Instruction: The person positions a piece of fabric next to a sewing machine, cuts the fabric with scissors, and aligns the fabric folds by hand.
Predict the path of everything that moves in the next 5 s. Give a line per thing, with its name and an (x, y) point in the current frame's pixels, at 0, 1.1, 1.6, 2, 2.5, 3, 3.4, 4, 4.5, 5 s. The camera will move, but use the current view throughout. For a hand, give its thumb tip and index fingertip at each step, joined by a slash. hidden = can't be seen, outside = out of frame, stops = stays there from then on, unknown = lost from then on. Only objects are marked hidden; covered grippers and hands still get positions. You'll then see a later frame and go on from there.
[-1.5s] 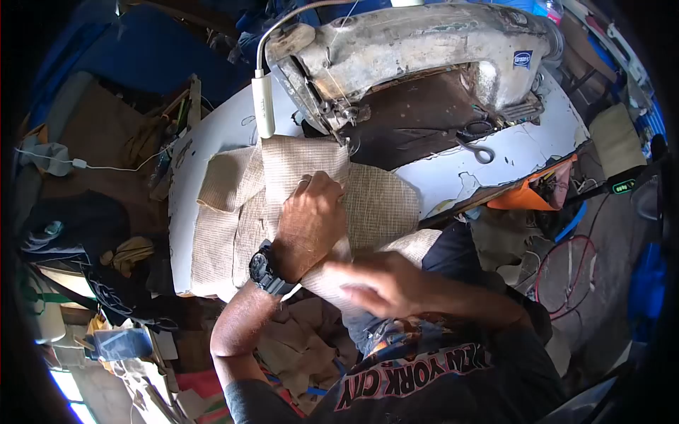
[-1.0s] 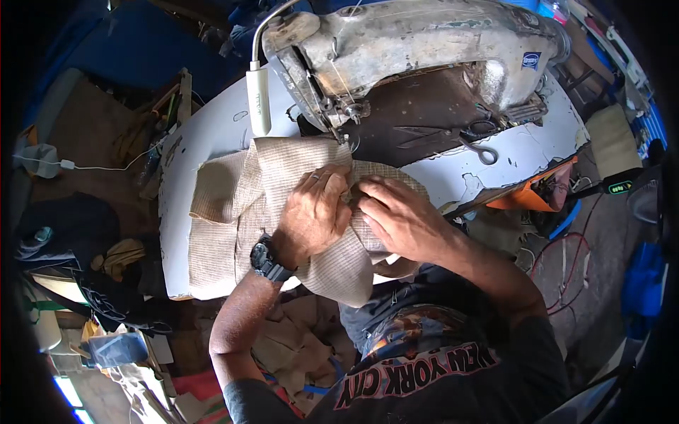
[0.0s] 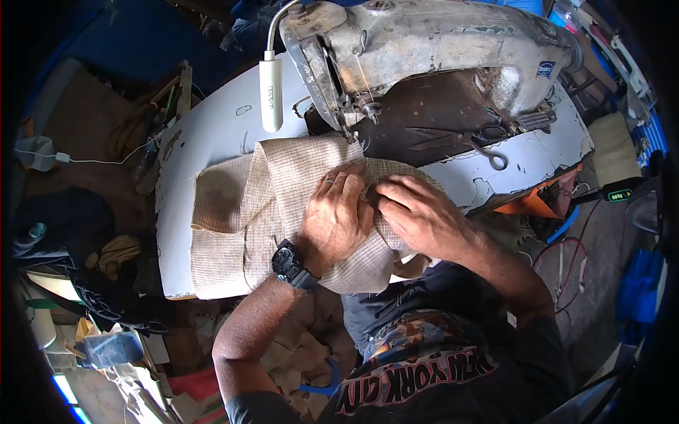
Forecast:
beige woven fabric: (295, 217) (299, 215) (298, 214) (292, 212) (284, 210) (278, 211) (265, 212) (262, 211) (260, 209) (261, 200)
left hand: (355, 200)/(357, 184) (244, 239)/(231, 214) (240, 220)/(228, 197) (224, 186)/(218, 163) (231, 237)/(212, 213) (218, 204)/(208, 179) (212, 178)/(205, 156) (230, 202)/(225, 179) (229, 194)/(225, 171) (227, 192)/(224, 170)
right hand: (391, 219)/(385, 205) (382, 193)/(363, 175) (374, 184)/(360, 167) (381, 173)/(362, 164) (385, 174)/(369, 167) (380, 183)/(363, 168) (373, 179)/(364, 167) (375, 179)/(364, 168) (371, 177)/(362, 165) (359, 194)/(351, 167)

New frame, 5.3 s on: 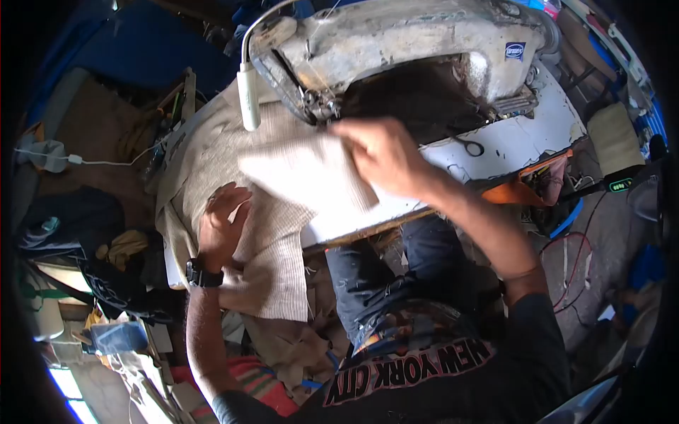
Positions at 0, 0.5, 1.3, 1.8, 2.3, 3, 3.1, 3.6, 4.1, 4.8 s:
beige woven fabric: (253, 201) (260, 195) (264, 188) (263, 187) (258, 191) (257, 189) (258, 190) stops
left hand: (246, 205)/(246, 196) (296, 208)/(301, 184) (301, 215)/(300, 200) (301, 206)/(302, 187) (268, 194)/(291, 184) unknown
right hand: (348, 150)/(327, 139) (358, 223)/(340, 206) (360, 230)/(350, 209) (360, 238)/(342, 205) (342, 238)/(324, 204) (338, 229)/(323, 193) (337, 231)/(323, 194) (333, 226)/(323, 187) (322, 222)/(315, 180) (322, 223)/(317, 179)

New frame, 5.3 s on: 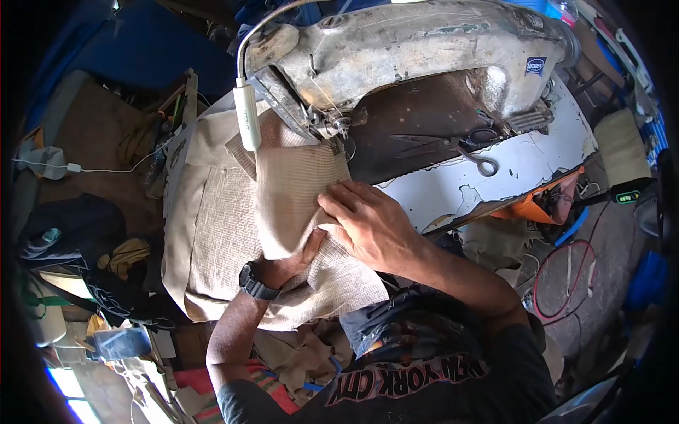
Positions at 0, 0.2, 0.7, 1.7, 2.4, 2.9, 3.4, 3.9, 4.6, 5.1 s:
beige woven fabric: (263, 217) (263, 216) (262, 218) (270, 219) (282, 227) (270, 232) (268, 226) (271, 228) (266, 225) (261, 221)
left hand: (323, 227)/(320, 198) (317, 229)/(316, 201) (323, 240)/(321, 231) (344, 238)/(341, 217) (322, 226)/(325, 215) (269, 185)/(273, 172) (313, 252)/(290, 223) (296, 217)/(286, 192) (316, 181)/(312, 176) (291, 151)/(289, 147)
right hand: (329, 227)/(324, 198) (316, 225)/(321, 202) (313, 226)/(316, 200) (330, 217)/(325, 204) (429, 224)/(414, 203) (341, 309)/(328, 282) (371, 280)/(371, 279) (357, 288)/(355, 291) (342, 264)/(336, 235) (319, 261)/(323, 229)

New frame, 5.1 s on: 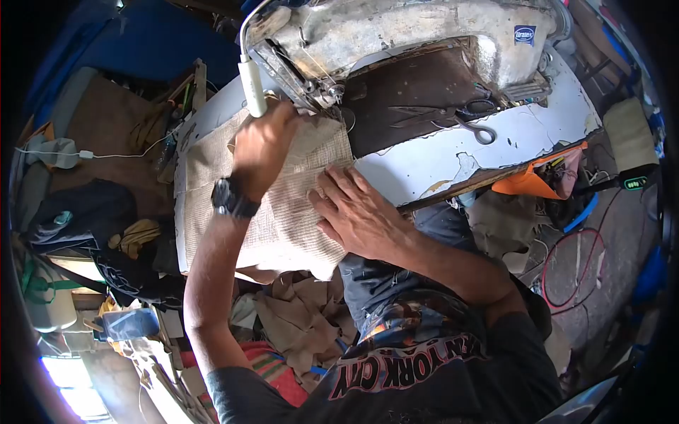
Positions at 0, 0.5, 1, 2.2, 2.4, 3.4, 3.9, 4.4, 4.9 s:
beige woven fabric: (265, 193) (270, 192) (269, 187) stops
metal scissors: (450, 116) (450, 116) (455, 115) (408, 141) (407, 147) (377, 156) (368, 157) (405, 140) (395, 159)
left hand: (292, 122)/(290, 119) (312, 194)/(327, 183) (317, 197)/(324, 180) (323, 208)/(326, 182) stops
right hand: (319, 228)/(323, 196) (443, 174)/(436, 151) (490, 120)/(473, 107) (431, 163)/(437, 152) (439, 169)/(432, 158) (406, 173)/(412, 161) (398, 173)/(409, 159) (448, 163)/(439, 148) (433, 179)/(429, 166)

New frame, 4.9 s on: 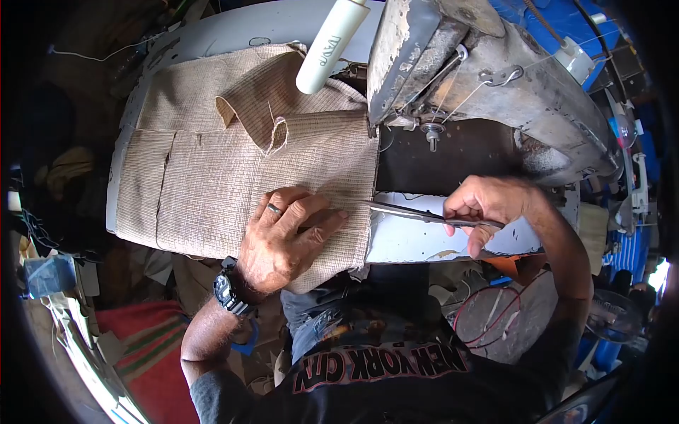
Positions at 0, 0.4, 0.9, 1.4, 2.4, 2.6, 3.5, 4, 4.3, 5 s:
beige woven fabric: (255, 164) (254, 164) (253, 165) (251, 164) (244, 162) (241, 164) (240, 169) (250, 176) stops
metal scissors: (428, 216) (404, 210) (403, 210) (385, 209) (347, 216) (345, 217) (318, 230) (488, 188) (487, 195) (491, 198)
left hand: (322, 237)/(341, 215) (319, 236)/(340, 215) (320, 238)/(339, 217) (317, 245)/(338, 220) (320, 260)/(340, 237) (319, 261)/(345, 240) (322, 276)/(338, 272) (343, 215)/(371, 193) (328, 187)/(359, 173) (341, 202)/(360, 189)
right hand: (463, 263)/(454, 237) (445, 259)/(434, 227) (444, 258)/(437, 228) (429, 259)/(425, 225) (377, 267)/(390, 232) (370, 269)/(384, 233) (348, 289)/(364, 253) (490, 238)/(510, 208) (495, 235)/(516, 200) (356, 280)/(370, 241)

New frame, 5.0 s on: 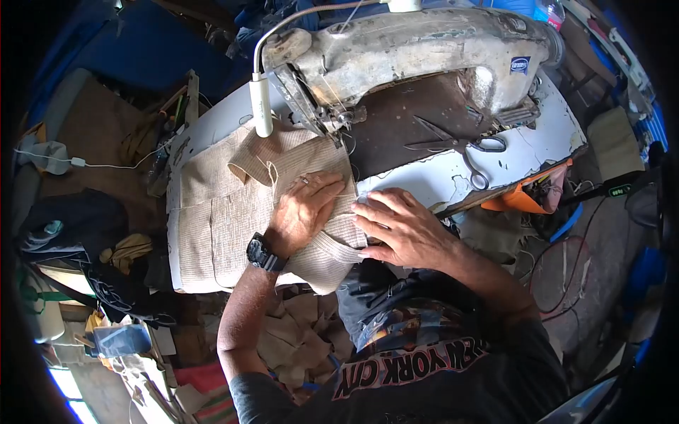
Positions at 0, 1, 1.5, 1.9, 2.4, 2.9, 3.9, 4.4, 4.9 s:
beige woven fabric: (269, 207) (268, 206) (268, 206) (265, 214) (249, 240) (241, 247) (291, 237) (249, 241) (251, 242)
metal scissors: (459, 145) (459, 145) (459, 145) (459, 145) (459, 145) (459, 145) (462, 141) (359, 218) (325, 202)
left hand: (330, 201)/(339, 185) (330, 188)/(339, 174) (325, 175)/(329, 157) (323, 173)/(324, 146) (317, 201)/(311, 176) (303, 230)/(298, 205) (274, 183)/(263, 175) (271, 186)/(265, 179) (269, 183)/(264, 178)
right hand: (363, 255)/(360, 220) (401, 227)/(410, 187) (526, 3)/(533, 13) (557, 33)/(549, 22) (546, 17)/(539, 17) (539, 8)/(536, 10) (495, 172)/(492, 155) (380, 229)/(382, 243) (337, 220)/(350, 227)

